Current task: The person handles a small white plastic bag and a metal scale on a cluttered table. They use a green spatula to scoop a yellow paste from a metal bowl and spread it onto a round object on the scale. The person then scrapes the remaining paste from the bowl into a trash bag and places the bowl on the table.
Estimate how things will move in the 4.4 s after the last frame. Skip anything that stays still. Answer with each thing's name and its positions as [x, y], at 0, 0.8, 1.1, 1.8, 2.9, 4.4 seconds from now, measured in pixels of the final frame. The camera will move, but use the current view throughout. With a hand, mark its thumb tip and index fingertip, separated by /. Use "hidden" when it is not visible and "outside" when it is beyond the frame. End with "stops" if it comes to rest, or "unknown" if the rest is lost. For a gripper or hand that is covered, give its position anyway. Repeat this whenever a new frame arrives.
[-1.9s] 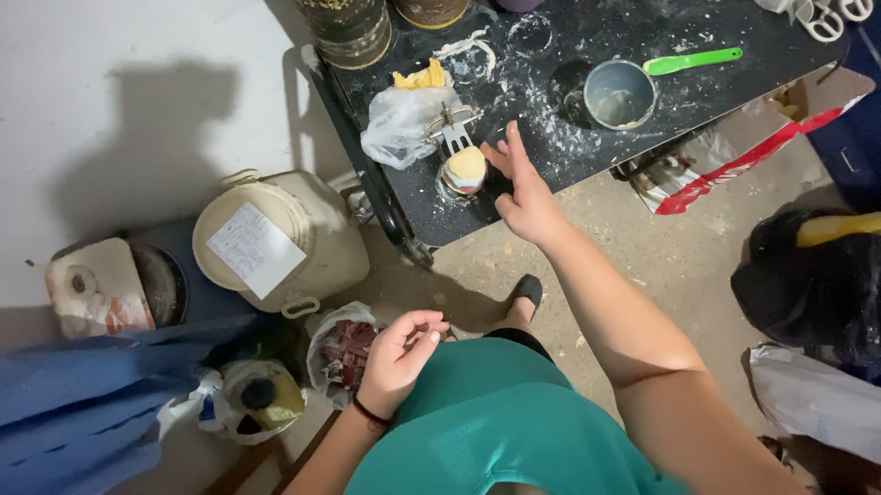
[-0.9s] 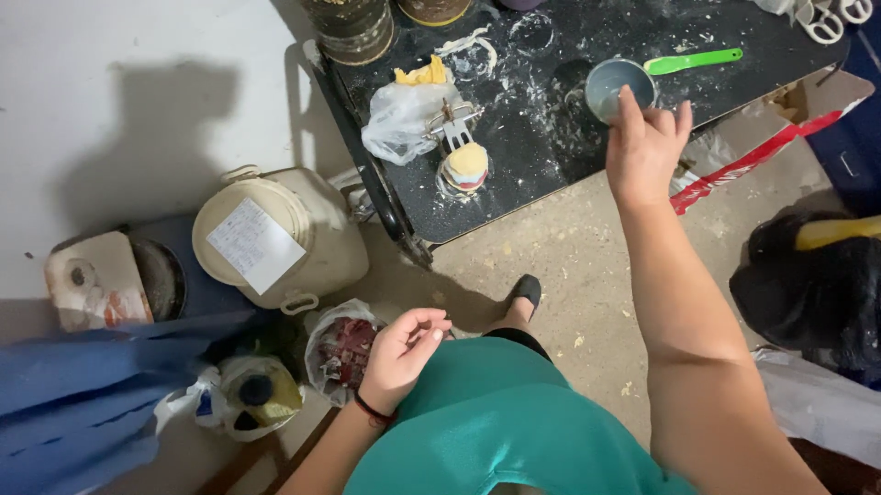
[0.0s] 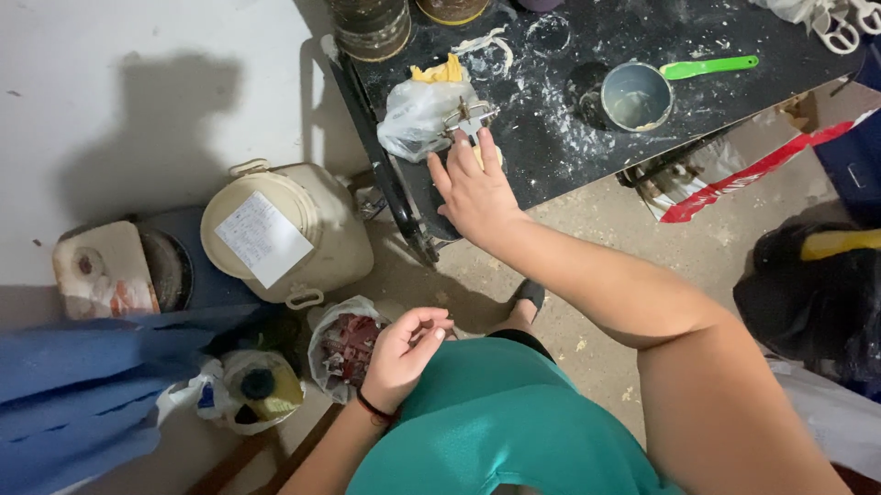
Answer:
right hand: [440, 213]/[431, 155] [472, 244]/[457, 185] [481, 244]/[468, 189] [621, 138]/[655, 81] [586, 128]/[636, 66] [484, 243]/[476, 190]

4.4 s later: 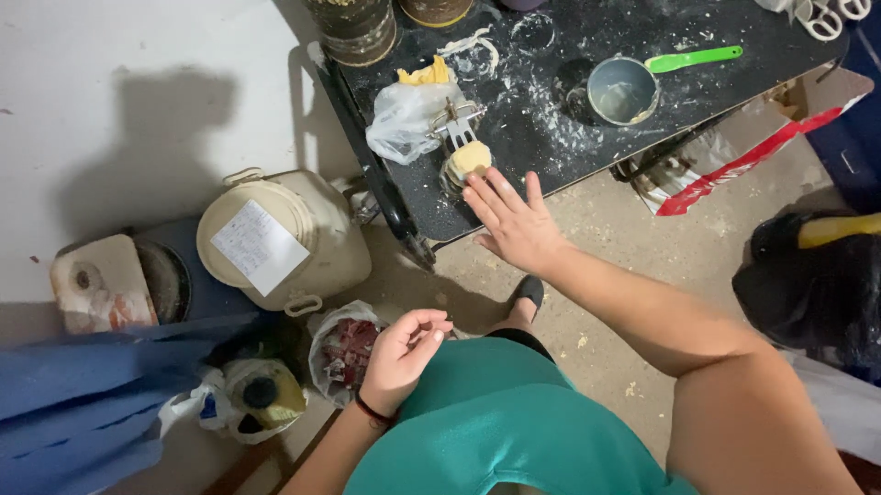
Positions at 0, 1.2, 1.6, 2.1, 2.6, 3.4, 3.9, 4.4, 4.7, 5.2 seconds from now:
small gray-blue mixing bowl: [622, 91] [622, 91] [622, 91] [622, 91] [622, 91] [622, 91] [622, 91] [613, 116] [732, 86] [839, 74]
green spatula: [694, 58] [694, 58] [694, 58] [694, 58] [694, 58] [694, 58] [675, 73] [688, 76] [815, 49] outside
left hand: [438, 332]/[443, 318] [442, 334]/[449, 320] [443, 337]/[448, 324] [448, 335]/[454, 320] [467, 325]/[473, 312] [643, 126]/[649, 37] [636, 104]/[589, 54] [595, 109]/[584, 95] [734, 51]/[718, 42] [867, 29]/[838, 27]
right hand: [477, 242]/[467, 190] [480, 234]/[479, 181] [485, 210]/[502, 145] [622, 121]/[618, 82] [624, 131]/[644, 81] [666, 147]/[687, 70] [693, 85]/[696, 63] [683, 97]/[677, 97] [809, 77]/[811, 65] outside

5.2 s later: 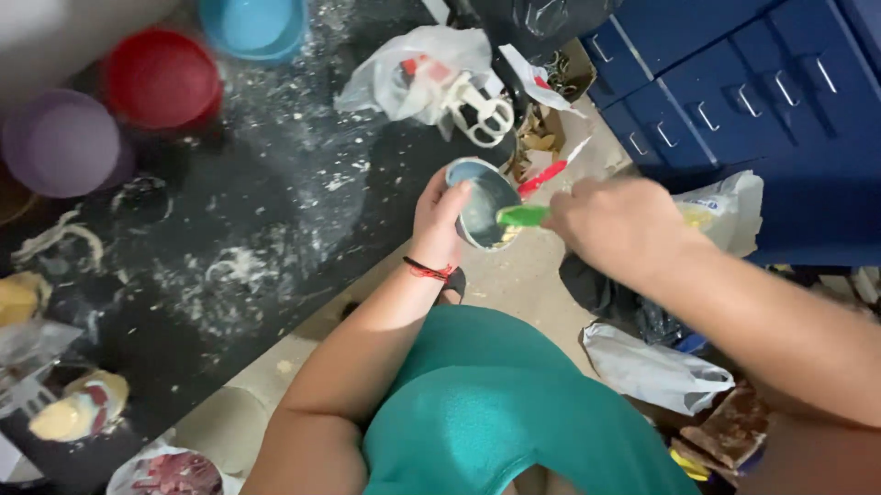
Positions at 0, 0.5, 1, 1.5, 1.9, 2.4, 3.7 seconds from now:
small gray-blue mixing bowl: [483, 203] [519, 163] [505, 193] [511, 195] [542, 189] [551, 189] [496, 194]
green spatula: [542, 216] [608, 178] [593, 118] [614, 122] [611, 180] [614, 166] [605, 119]
left hand: [472, 182]/[465, 162] [477, 145]/[498, 127] [462, 169]/[489, 159] [469, 172]/[490, 161] [511, 161]/[532, 143] [539, 160]/[539, 145] [451, 180]/[471, 162]
right hand: [571, 214]/[575, 224] [632, 190]/[618, 200] [604, 136]/[614, 137] [624, 149]/[619, 133] [634, 179]/[614, 178] [656, 148]/[645, 161] [608, 147]/[607, 144]

